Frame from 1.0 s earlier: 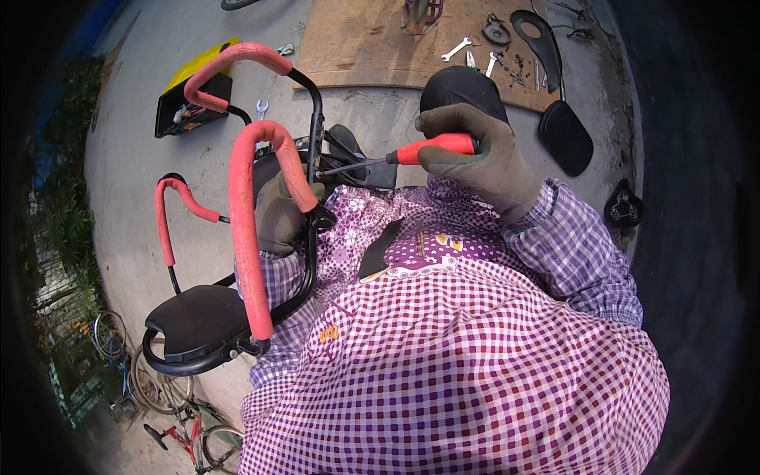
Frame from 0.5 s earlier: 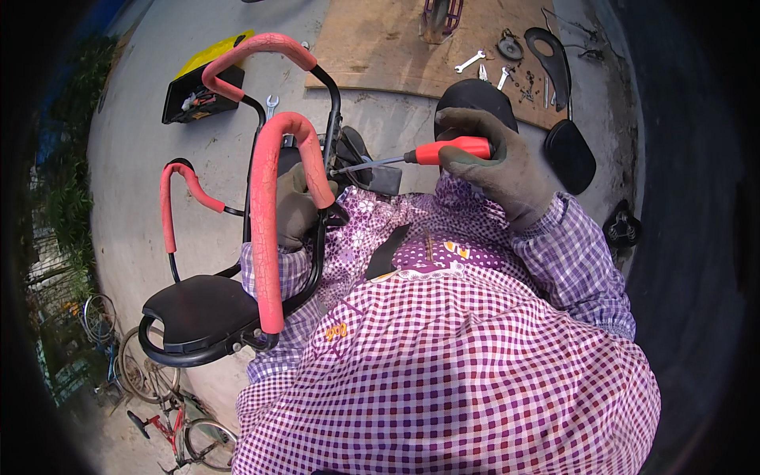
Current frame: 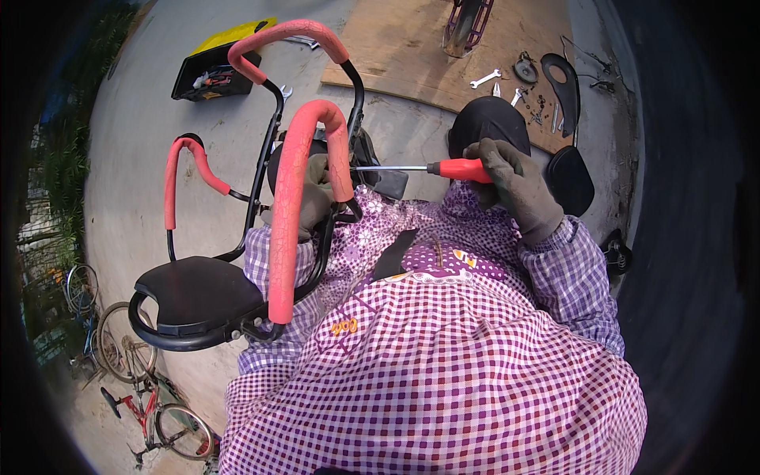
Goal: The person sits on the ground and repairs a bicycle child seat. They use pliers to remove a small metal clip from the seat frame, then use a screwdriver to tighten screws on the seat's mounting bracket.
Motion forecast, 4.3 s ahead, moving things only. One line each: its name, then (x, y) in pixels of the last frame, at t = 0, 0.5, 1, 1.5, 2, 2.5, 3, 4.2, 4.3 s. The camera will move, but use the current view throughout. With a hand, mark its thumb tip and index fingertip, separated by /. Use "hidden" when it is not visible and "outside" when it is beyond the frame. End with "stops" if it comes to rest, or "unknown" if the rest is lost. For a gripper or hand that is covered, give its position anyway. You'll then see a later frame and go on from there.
right hand: (480, 156)/(470, 155) (484, 155)/(475, 158) (487, 162)/(477, 160) (489, 156)/(477, 162) (490, 156)/(478, 159) (489, 163)/(475, 159) (489, 164)/(476, 161) (488, 168)/(474, 158) (488, 172)/(474, 163)

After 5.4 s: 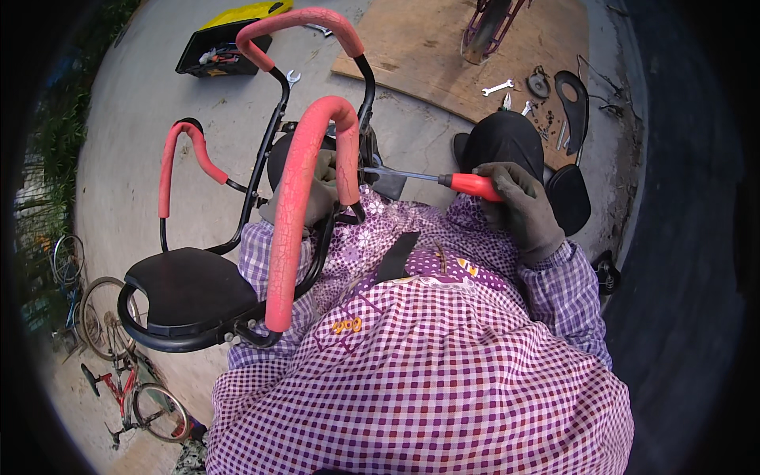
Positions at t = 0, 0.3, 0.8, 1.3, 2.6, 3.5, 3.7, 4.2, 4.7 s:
left hand: (348, 166)/(339, 142) (348, 167)/(338, 144) (343, 179)/(331, 158) (346, 184)/(333, 165) (336, 183)/(332, 170) (340, 185)/(339, 169) stops

